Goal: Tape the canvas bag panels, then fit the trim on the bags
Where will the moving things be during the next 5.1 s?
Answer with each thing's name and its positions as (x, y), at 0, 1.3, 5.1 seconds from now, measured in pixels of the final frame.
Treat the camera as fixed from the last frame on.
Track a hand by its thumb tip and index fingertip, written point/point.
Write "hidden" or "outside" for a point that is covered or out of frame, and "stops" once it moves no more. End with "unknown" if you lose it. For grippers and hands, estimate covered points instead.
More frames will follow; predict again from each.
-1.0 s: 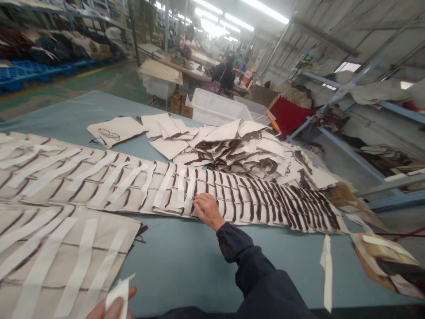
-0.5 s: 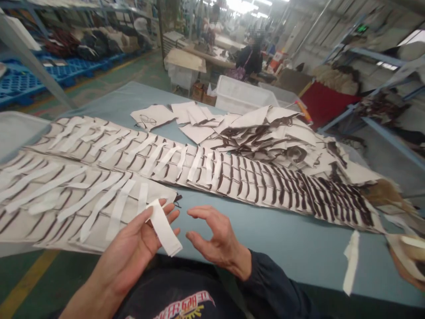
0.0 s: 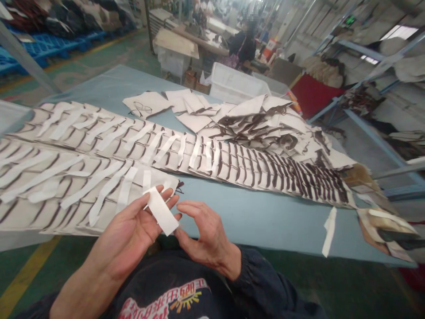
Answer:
white tape strip: (161, 210) (157, 232) hidden
left hand: (153, 198)/(161, 187) (159, 219)/(166, 215) unknown
right hand: (177, 227)/(174, 209) (154, 241)/(149, 240) (235, 132)/(237, 133)

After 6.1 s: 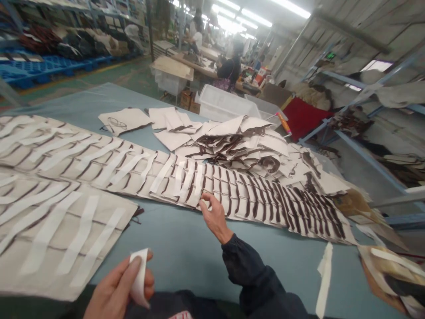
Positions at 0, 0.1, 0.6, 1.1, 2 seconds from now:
white tape strip: (139, 276) (134, 267) (101, 276) (63, 310) outside
left hand: (143, 254)/(150, 258) (135, 248)/(140, 250) (90, 255)/(106, 239) (68, 274)/(77, 265) (75, 296)/(94, 283)
right hand: (202, 201)/(201, 198) (193, 214)/(192, 207) (106, 309)/(99, 286) outside outside

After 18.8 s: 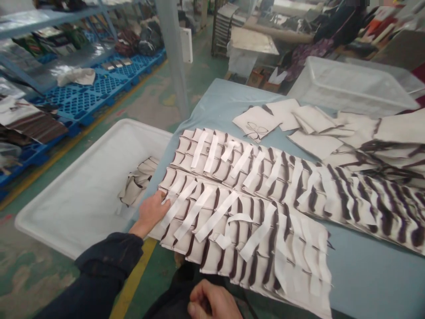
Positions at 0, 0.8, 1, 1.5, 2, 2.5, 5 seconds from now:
short white tape strip: (173, 209) (173, 193) (173, 193) (149, 196) (73, 280) (44, 314) (61, 295)
left hand: (169, 200)/(164, 197) (176, 192)/(172, 188) (176, 192)/(172, 188) (154, 190)/(153, 196) outside/(66, 314) outside unknown
right hand: (194, 313)/(190, 306) (186, 312)/(183, 307) (183, 308)/(181, 304) (168, 282)/(166, 285) (33, 302)/(47, 305) outside (53, 304)/(66, 305)

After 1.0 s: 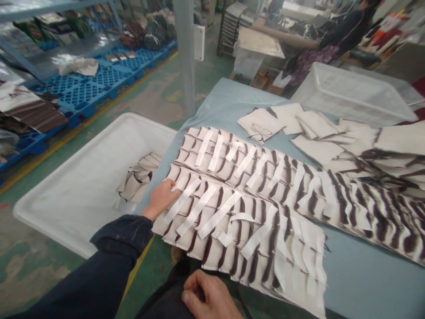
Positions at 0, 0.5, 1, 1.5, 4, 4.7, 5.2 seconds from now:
short white tape strip: (176, 189) (153, 190) (84, 268) (57, 299) (70, 283) (145, 306) (164, 305)
canvas bag with brown trim: hidden hidden hidden hidden outside (142, 284) (153, 285)
left hand: (179, 188)/(175, 185) (159, 185)/(158, 191) (51, 306)/(77, 300) outside unknown
right hand: (186, 301)/(184, 297) (173, 275)/(171, 278) (49, 287)/(61, 291) outside (63, 290)/(75, 292) (146, 301)/(147, 310) (160, 303)/(162, 309)

